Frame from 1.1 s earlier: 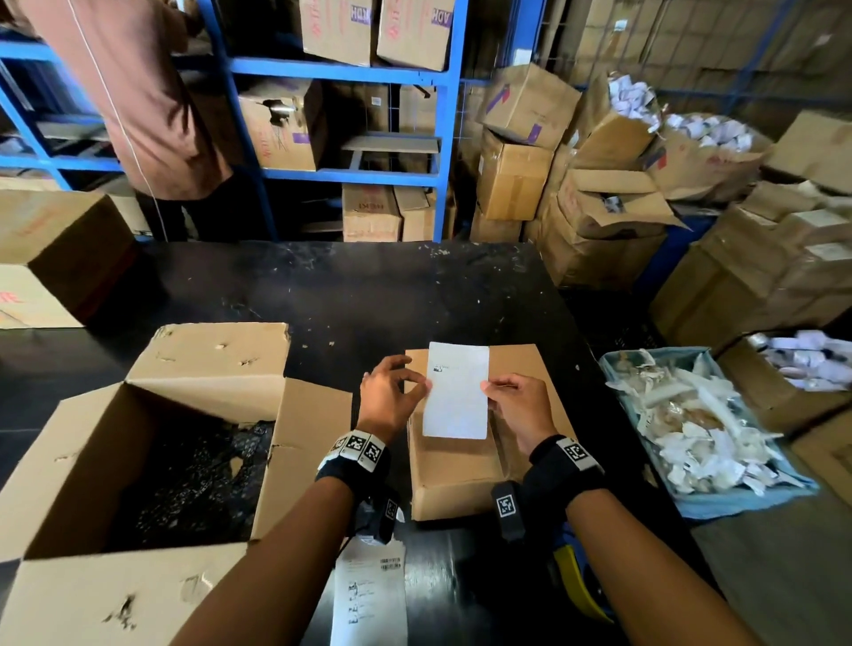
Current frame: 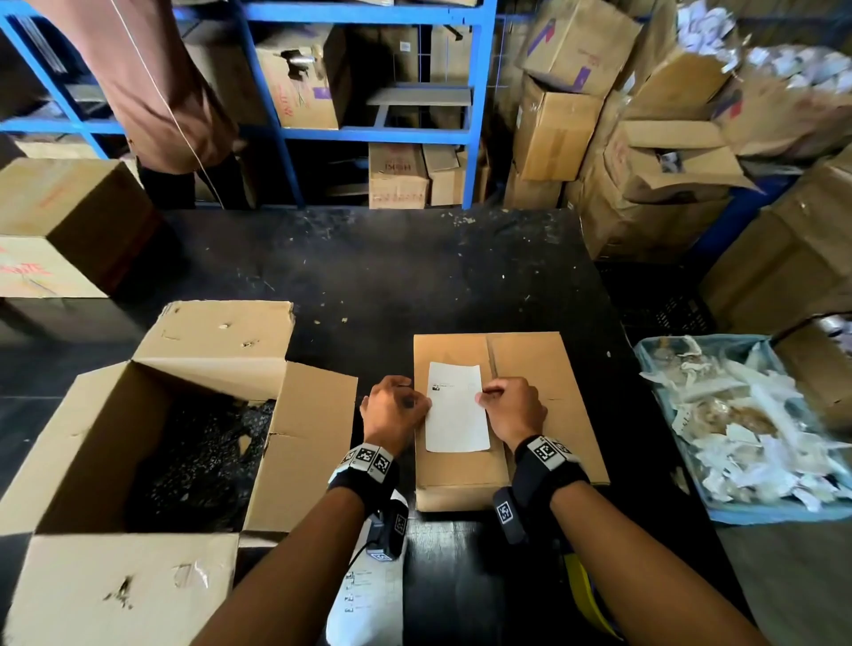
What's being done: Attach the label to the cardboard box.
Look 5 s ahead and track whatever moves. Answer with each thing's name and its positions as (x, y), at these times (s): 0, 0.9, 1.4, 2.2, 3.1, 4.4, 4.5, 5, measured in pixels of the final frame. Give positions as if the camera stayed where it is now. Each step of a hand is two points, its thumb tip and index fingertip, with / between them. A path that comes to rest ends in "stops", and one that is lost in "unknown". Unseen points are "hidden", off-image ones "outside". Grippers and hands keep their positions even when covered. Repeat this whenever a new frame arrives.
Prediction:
left hand: (435, 402)/(419, 401) (432, 400)/(420, 403) (429, 401)/(437, 362) (451, 414)/(442, 379) (452, 480)/(447, 441) (435, 468)/(429, 429) (436, 469)/(428, 430) (470, 495)/(452, 447)
right hand: (479, 392)/(481, 388) (478, 391)/(480, 387) (475, 399)/(472, 357) (474, 456)/(477, 419) (479, 458)/(477, 428) (470, 448)/(467, 411) (474, 461)/(471, 422) (494, 492)/(496, 437)

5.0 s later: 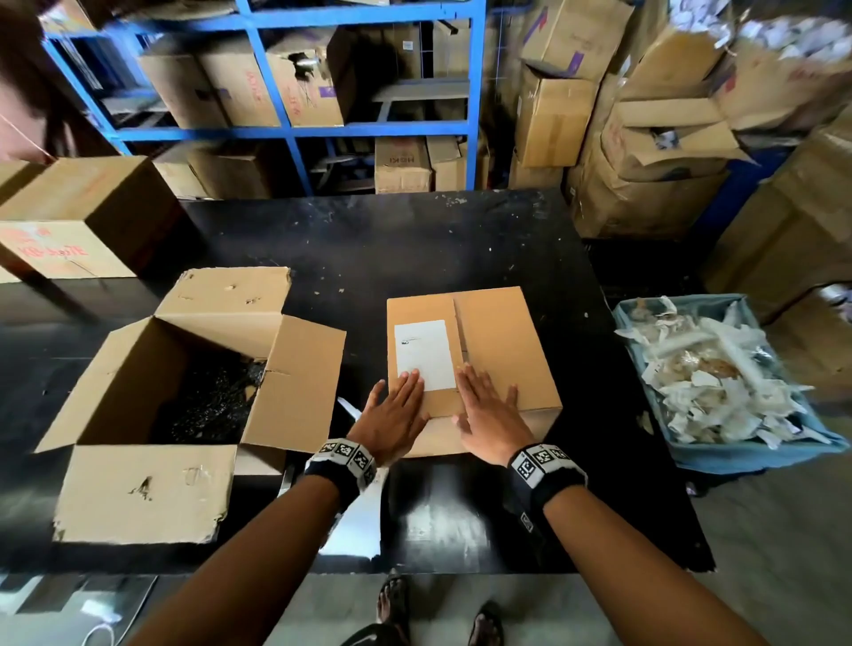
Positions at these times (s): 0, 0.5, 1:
left hand: (428, 411)/(420, 379) (451, 426)/(446, 385) (444, 429)/(439, 388)
right hand: (454, 414)/(458, 370) (498, 422)/(496, 381) (491, 430)/(491, 391)

